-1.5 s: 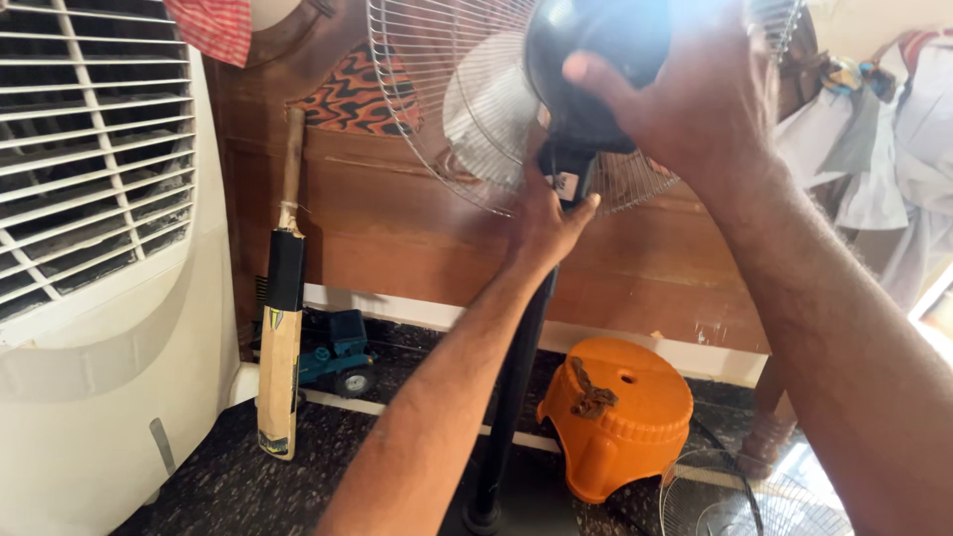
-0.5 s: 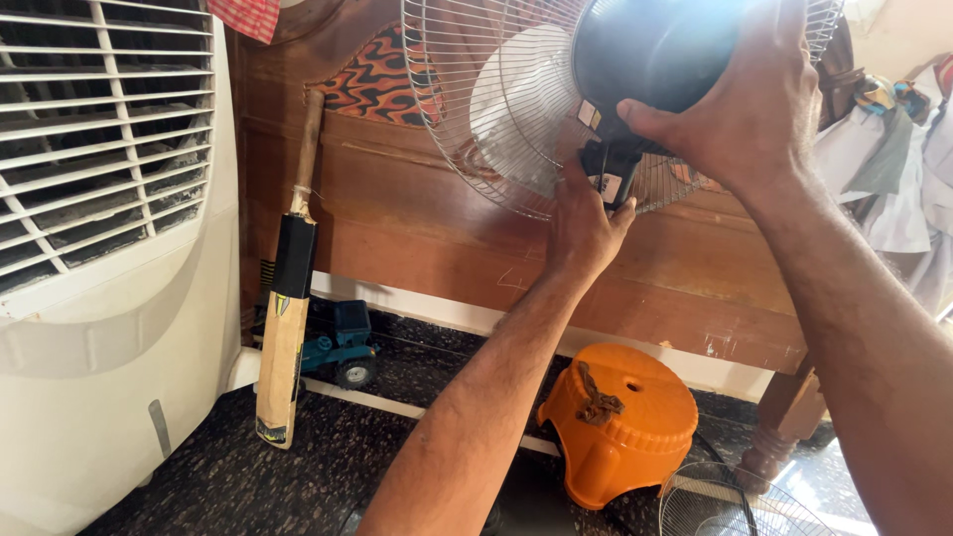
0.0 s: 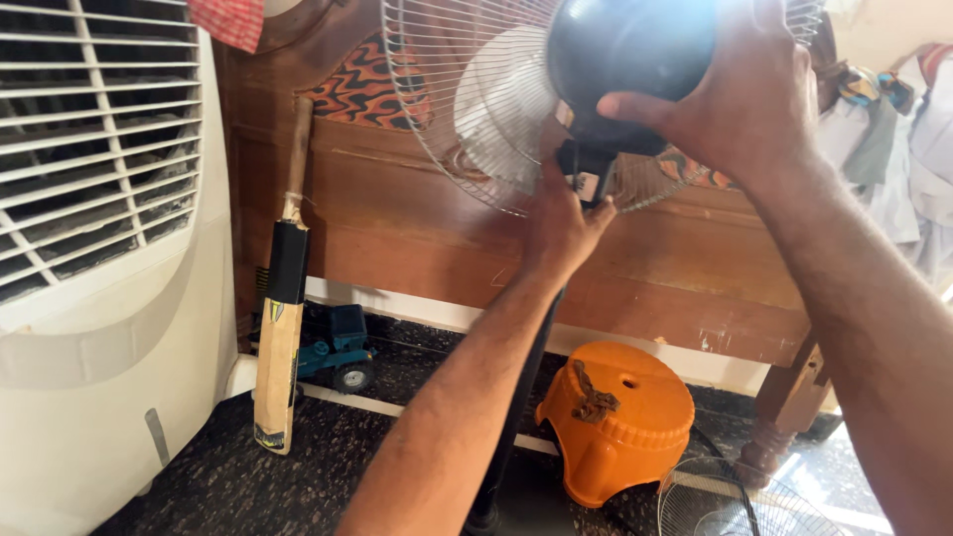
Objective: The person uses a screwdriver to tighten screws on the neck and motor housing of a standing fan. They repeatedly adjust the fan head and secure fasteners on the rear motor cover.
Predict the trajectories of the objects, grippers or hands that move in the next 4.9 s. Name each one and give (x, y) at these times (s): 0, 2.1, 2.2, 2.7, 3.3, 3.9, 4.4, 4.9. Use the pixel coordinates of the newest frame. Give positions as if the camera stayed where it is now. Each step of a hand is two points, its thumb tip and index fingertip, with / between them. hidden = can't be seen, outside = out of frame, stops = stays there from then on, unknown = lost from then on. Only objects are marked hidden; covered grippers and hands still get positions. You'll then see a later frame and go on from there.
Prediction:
black standing fan: (596, 127) (564, 132) (583, 134) (569, 137) (577, 138) (580, 143) (583, 141) (591, 139)
blue-handled screwdriver: hidden hidden (737, 45) (747, 214) (712, 182) (715, 177) (719, 174) (723, 183)
left hand: (612, 200)/(559, 152) (602, 208)/(580, 182) (602, 208)/(582, 183) (601, 209)/(590, 194) (607, 210)/(587, 179) (608, 213)/(591, 184) (611, 213)/(588, 175) (613, 212)/(578, 167)

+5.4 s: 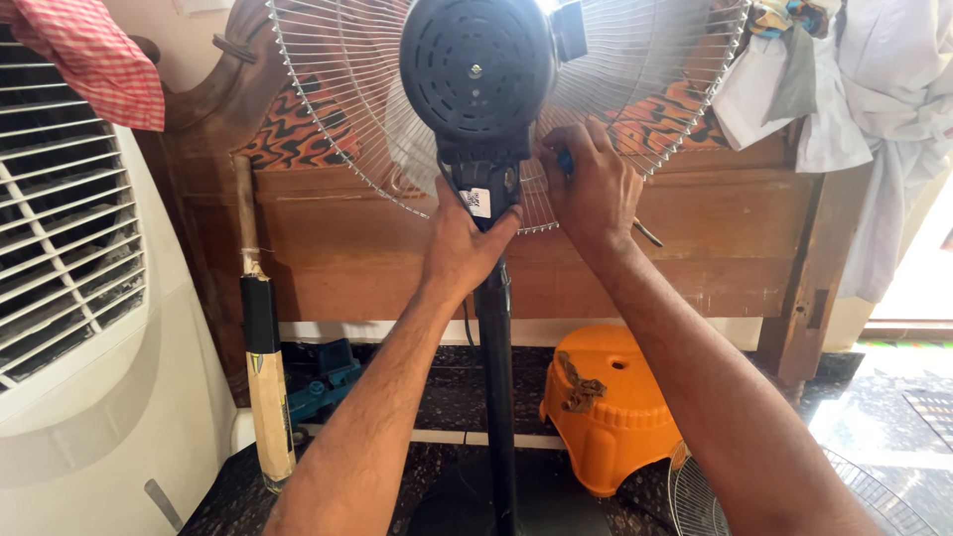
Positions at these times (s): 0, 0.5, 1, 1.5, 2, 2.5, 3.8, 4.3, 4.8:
black standing fan: (479, 144) (477, 144) (460, 140) (458, 138) (465, 136) stops
blue-handled screwdriver: (608, 198) (595, 200) (531, 167) (576, 194) (592, 152) (598, 166) (510, 121) (417, 62) (459, 39)
left hand: (516, 211)/(472, 183) (510, 209)/(466, 179) (490, 202)/(444, 176) stops
right hand: (541, 148)/(553, 144) (534, 146)/(549, 140) (517, 157)/(520, 139) (514, 136)/(518, 118) (528, 123)/(529, 113) (511, 131)/(522, 112) outside/(626, 104) outside/(503, 50) outside/(531, 14)

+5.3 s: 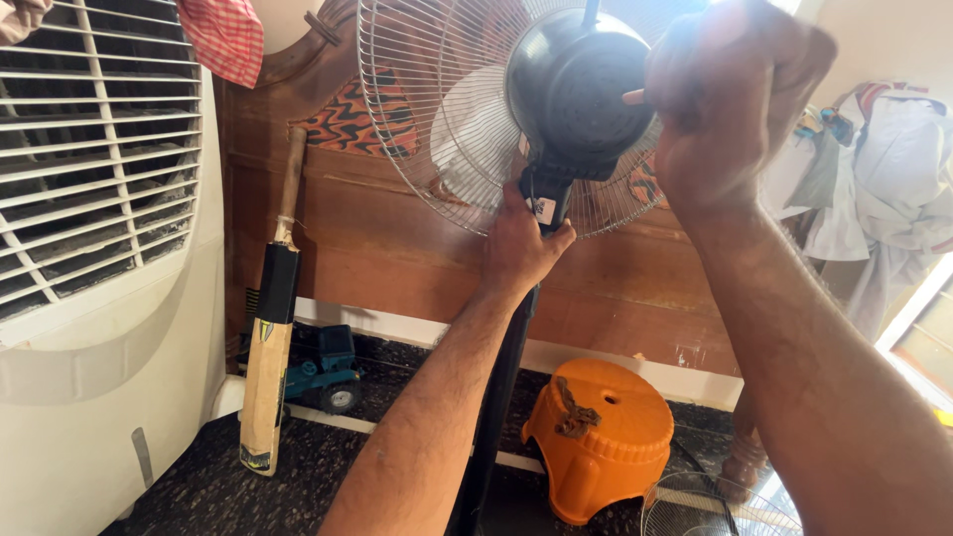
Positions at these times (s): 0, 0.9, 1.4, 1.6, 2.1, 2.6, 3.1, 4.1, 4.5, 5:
blue-handled screwdriver: (648, 97) (668, 127) (662, 133) (658, 137) (681, 116) (691, 119) (685, 134) (644, 165) (640, 148) (650, 155)
right hand: (714, 29)/(690, 112) (652, 133)/(656, 116) (638, 133)/(654, 122) (635, 133)/(654, 129) (651, 114)/(661, 112) (667, 121)/(696, 92) (661, 150)/(727, 125) (701, 219)/(646, 153) (668, 181)/(644, 137) (678, 186)/(644, 140)

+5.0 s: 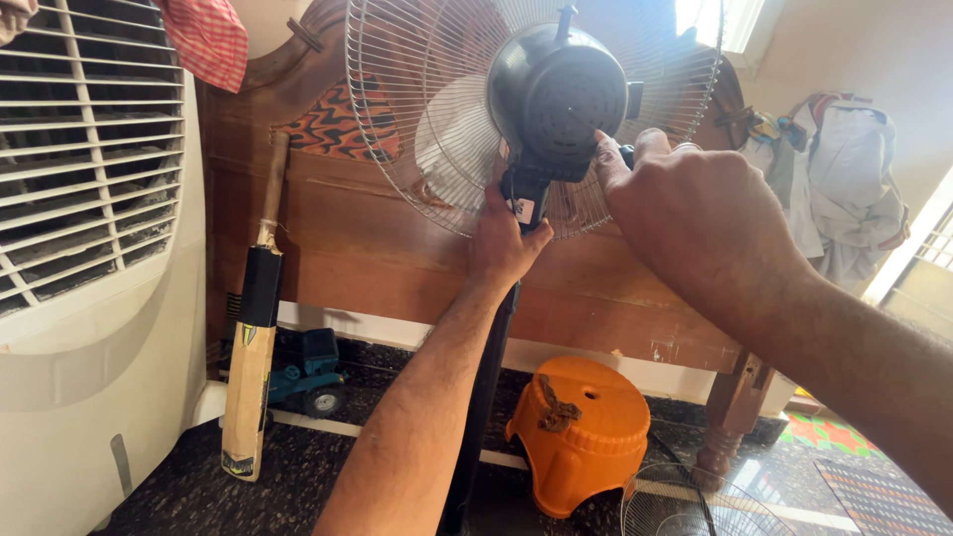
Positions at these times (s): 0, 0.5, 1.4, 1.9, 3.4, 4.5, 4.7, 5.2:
black standing fan: (541, 162) (540, 162) (534, 161) (536, 162) (537, 160) (540, 163) (544, 163) (576, 163)
blue-handled screwdriver: (622, 153) (609, 164) (610, 168) (607, 162) (612, 136) (627, 139) (658, 143) (646, 129)
left hand: (548, 223)/(505, 188) (550, 224)/(506, 186) (548, 221)/(505, 185) (548, 223)/(504, 186) (549, 223)/(505, 189) (549, 234)/(502, 186) (542, 230)/(497, 166) (596, 140)/(605, 91)
right hand: (649, 182)/(617, 140) (635, 199)/(606, 145) (638, 204)/(608, 149) (630, 203)/(616, 158) (642, 165)/(621, 136) (637, 157)/(642, 147) (642, 154)/(661, 130) (613, 121)/(647, 98)

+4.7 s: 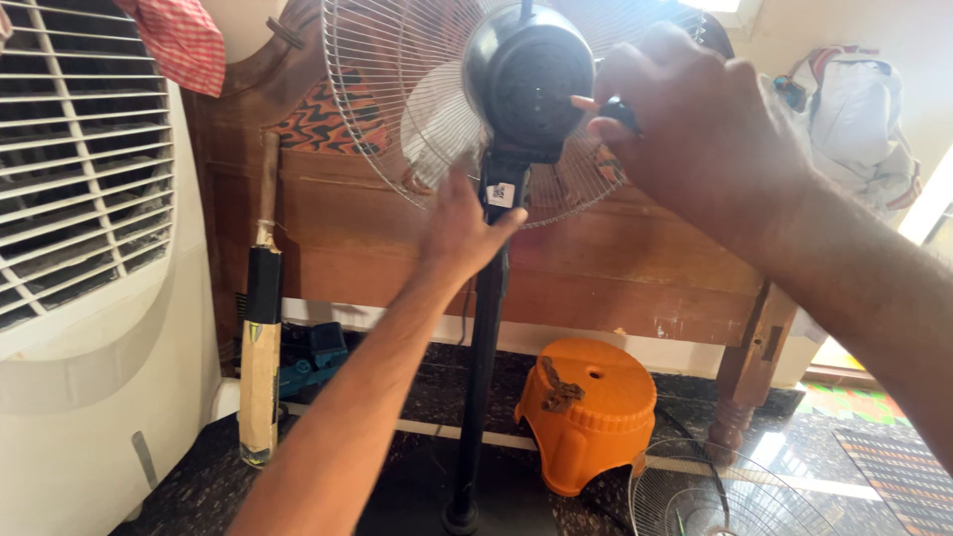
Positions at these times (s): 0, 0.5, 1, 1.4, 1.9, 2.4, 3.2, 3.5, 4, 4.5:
blue-handled screwdriver: (612, 112) (591, 98) (583, 59) (572, 57) (559, 56) (534, 69) (578, 74) (573, 85) (603, 102) (589, 129)
left hand: (519, 211)/(469, 149) (552, 114)/(551, 61) (571, 125)/(578, 90) (574, 99)/(572, 71) (548, 97)/(548, 81) (546, 110)/(544, 75) (574, 107)/(578, 46) (573, 129)/(572, 60) (517, 203)/(452, 143) (528, 227)/(509, 204)
right hand: (597, 125)/(615, 98) (555, 91)/(588, 64) (557, 50)/(568, 39) (524, 29)/(527, 12) (553, 65)/(527, 45) (537, 71)/(506, 53) (561, 118)/(602, 67) (566, 123)/(596, 84) (591, 123)/(620, 100) (619, 168)/(585, 122)

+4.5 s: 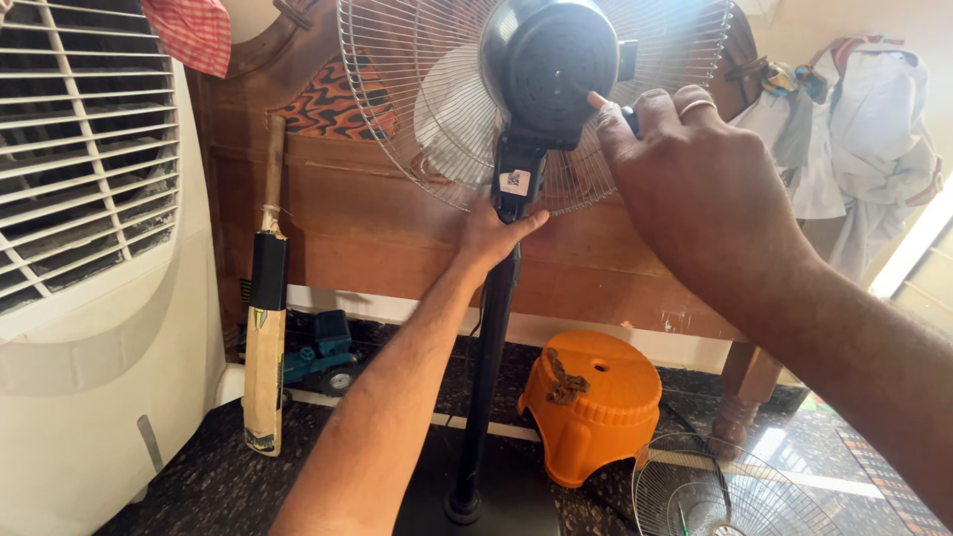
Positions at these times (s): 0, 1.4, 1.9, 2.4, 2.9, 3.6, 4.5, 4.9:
blue-handled screwdriver: (622, 115) (600, 90) (575, 110) (583, 100) (588, 97) (600, 88) (602, 148) (588, 188)
left hand: (545, 217)/(526, 193) (539, 227)/(531, 203) (538, 229)/(530, 201) (538, 227)/(528, 203) (538, 228)/(528, 202) (539, 228)/(528, 204) (535, 227)/(527, 200) (530, 230)/(525, 207)
right hand: (653, 157)/(619, 107) (624, 121)/(605, 95) (614, 148)/(598, 103) (608, 134)/(594, 92) (618, 134)/(602, 93) (625, 114)/(608, 111) (609, 174)/(613, 134) (589, 203)/(595, 183)

